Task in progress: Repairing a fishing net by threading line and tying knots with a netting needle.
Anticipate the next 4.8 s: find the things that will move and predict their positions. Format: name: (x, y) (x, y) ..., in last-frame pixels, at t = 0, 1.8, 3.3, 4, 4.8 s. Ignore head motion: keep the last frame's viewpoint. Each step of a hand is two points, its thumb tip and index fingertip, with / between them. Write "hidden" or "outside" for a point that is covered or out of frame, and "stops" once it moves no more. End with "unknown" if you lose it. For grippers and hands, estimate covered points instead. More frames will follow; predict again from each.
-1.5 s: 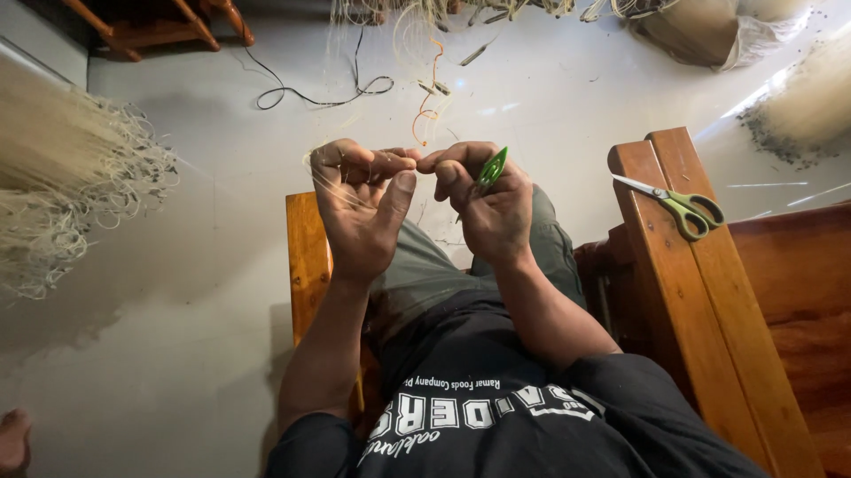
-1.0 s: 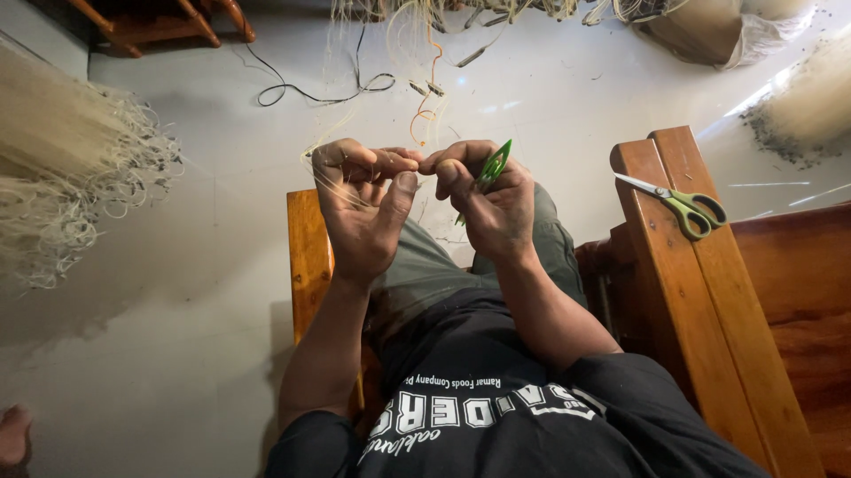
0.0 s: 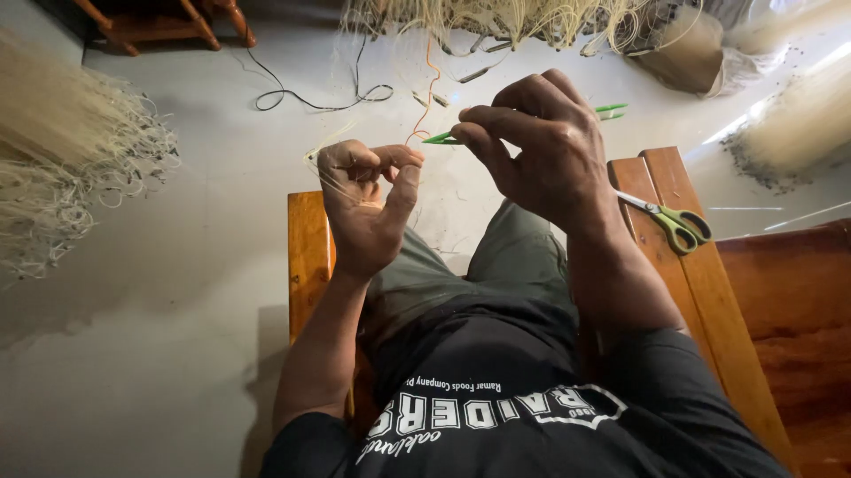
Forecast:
green plastic netting needle: (523, 125) (674, 251) (484, 153) (448, 157) (490, 200)
right hand: (456, 126)/(462, 120) (674, 226)/(747, 246) (444, 157)/(437, 149) (463, 171)/(428, 137) (469, 205)/(454, 214)

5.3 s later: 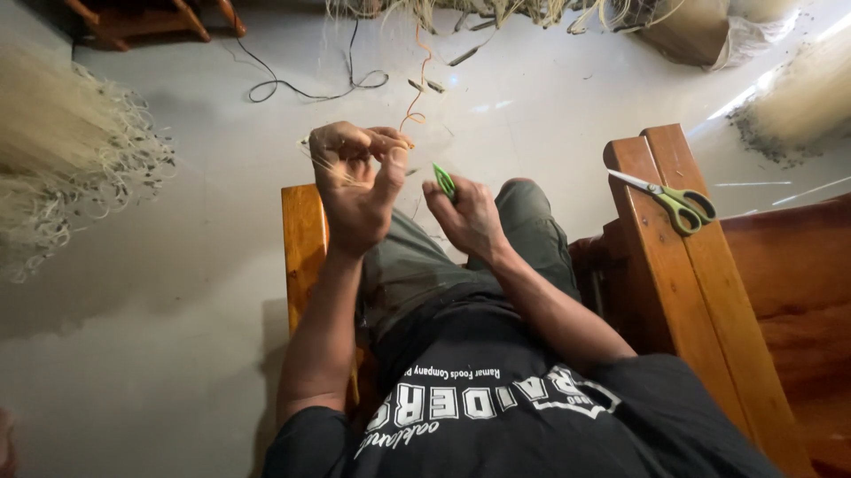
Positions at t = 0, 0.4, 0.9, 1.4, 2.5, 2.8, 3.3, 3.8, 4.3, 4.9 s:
green plastic netting needle: (448, 190) (458, 219) (465, 120) (390, 158) (468, 263) (475, 236) (486, 120) (403, 148) (534, 127) (466, 264)
pale nylon fishing net with weighted line: (339, 126) (313, 120) (304, 125) (325, 127) (327, 135) (327, 123) (311, 124) (332, 124) (315, 121) (322, 135)
left hand: (405, 150)/(365, 151) (379, 144)/(339, 133) (347, 151)/(326, 146) (382, 157)/(350, 153) (400, 145)/(351, 162) (398, 145)/(354, 136) (351, 141)/(333, 140) (390, 159)/(361, 147) (366, 134)/(345, 142) (398, 146)/(347, 162)
right hand: (432, 193)/(436, 210) (451, 210)/(412, 206) (406, 136)/(415, 120) (389, 164)/(385, 149) (422, 257)/(413, 255) (431, 241)/(418, 232) (438, 141)/(442, 120) (391, 186)/(390, 130) (534, 164)/(522, 149) (426, 261)/(414, 261)

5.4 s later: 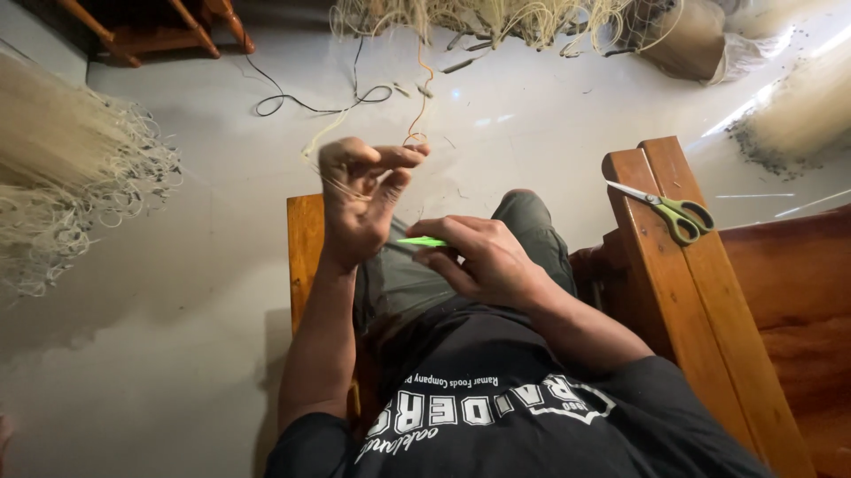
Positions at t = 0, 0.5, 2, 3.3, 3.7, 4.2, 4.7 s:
green plastic netting needle: (452, 244) (512, 116) (477, 148) (452, 251) (463, 260) (473, 273) (476, 267)
left hand: (414, 174)/(375, 158) (421, 183)/(371, 156) (371, 177)/(361, 143) (384, 152)/(363, 140) (380, 155)/(367, 144) (383, 159)/(370, 151) (390, 166)/(376, 159)
right hand: (419, 257)/(409, 233) (446, 127)/(456, 109) (431, 151)/(427, 142) (414, 255)/(398, 242) (425, 269)/(411, 258) (440, 278)/(424, 269) (441, 278)/(424, 273)

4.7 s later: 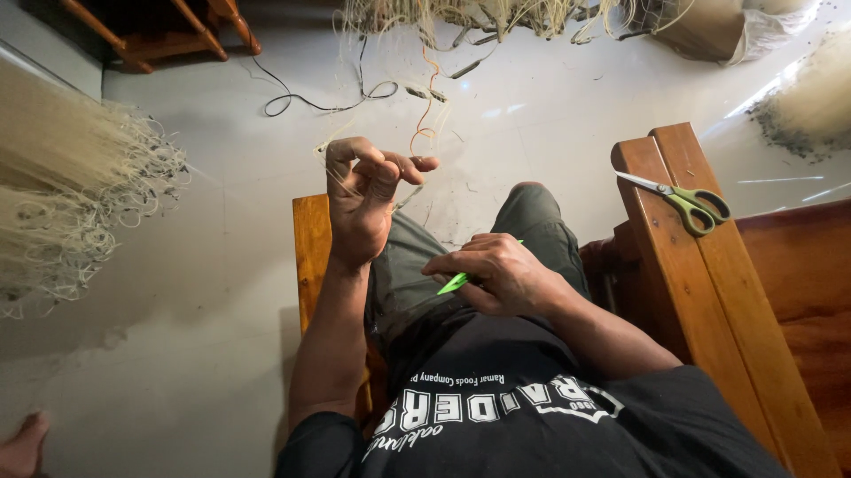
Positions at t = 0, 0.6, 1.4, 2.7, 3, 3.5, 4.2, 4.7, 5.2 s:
green plastic netting needle: (477, 268) (490, 285) (482, 114) (556, 307) (468, 278) (638, 200) (516, 283) (453, 310) (490, 209)
pale nylon fishing net with weighted line: (351, 138) (349, 132) (347, 119) (373, 128) (371, 133) (330, 131) (294, 96) (306, 132) (347, 136)
left hand: (387, 168)/(374, 161) (384, 163)/(374, 145) (345, 126)/(372, 153) (411, 145)/(412, 151) (413, 145)/(402, 157) (371, 133)/(361, 149) (280, 127)/(304, 109) (327, 196)/(324, 183) (383, 186)/(376, 179)
right hand: (442, 280)/(425, 274) (467, 297)/(433, 290) (432, 118)/(433, 110) (542, 330)/(548, 314) (470, 288)/(451, 277) (657, 238)/(654, 210) (483, 294)/(469, 282) (433, 328)/(413, 318) (500, 216)/(466, 184)

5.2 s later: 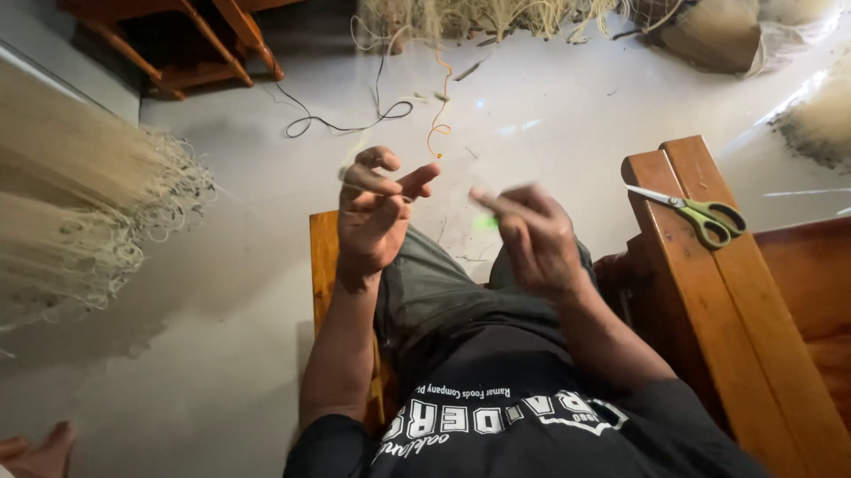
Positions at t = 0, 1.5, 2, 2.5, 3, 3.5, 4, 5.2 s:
green plastic netting needle: (499, 222) (453, 179) (479, 230) (470, 296) (485, 154) (462, 157) (496, 277) (609, 272)
pale nylon fishing net with weighted line: (362, 154) (384, 158) (335, 131) (327, 136) (326, 142) (341, 146) (357, 149) (325, 145)
left hand: (395, 201)/(389, 194) (427, 200)/(415, 192) (366, 167)/(352, 161) (394, 176)/(345, 169) (386, 176)/(355, 175) (403, 198)/(367, 184) (406, 200)/(383, 188) (379, 183)/(351, 185)
right hand: (508, 228)/(475, 198) (425, 201)/(421, 200) (475, 245)/(464, 223) (448, 302)/(435, 293) (491, 160)/(455, 143) (437, 189)/(408, 207) (497, 288)/(477, 273) (578, 282)/(555, 276)

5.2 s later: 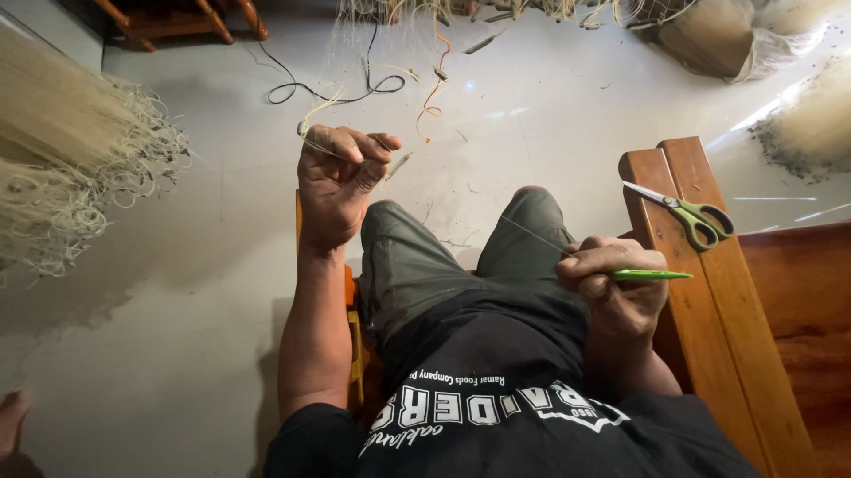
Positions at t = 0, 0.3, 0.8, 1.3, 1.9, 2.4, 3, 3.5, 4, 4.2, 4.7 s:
green plastic netting needle: (622, 275) (618, 310) (464, 336) (512, 330) (500, 142) (483, 132) (418, 187) (745, 216) (549, 227) (509, 253) (481, 271)
pale nylon fishing net with weighted line: (328, 118) (332, 121) (352, 124) (356, 128) (336, 126) (350, 130) (368, 133) (332, 122) stops
left hand: (384, 164)/(354, 164) (388, 166)/(360, 166) (399, 173)/(381, 167) (428, 178)/(391, 163) (371, 160)/(369, 170) (386, 167)/(376, 180) (397, 179)/(393, 181) (375, 159)/(364, 163) (371, 159)/(350, 160) (401, 158)/(358, 161) (372, 144)/(337, 158)
right hand: (591, 283)/(564, 274) (574, 329)/(549, 319) (435, 350)/(420, 346) (465, 338)/(452, 329) (490, 143)/(479, 111) (450, 136)/(453, 128) (400, 184)/(405, 159) (628, 230)/(619, 238) (531, 238)/(527, 251) (498, 267)/(491, 274) (462, 279)/(470, 288)

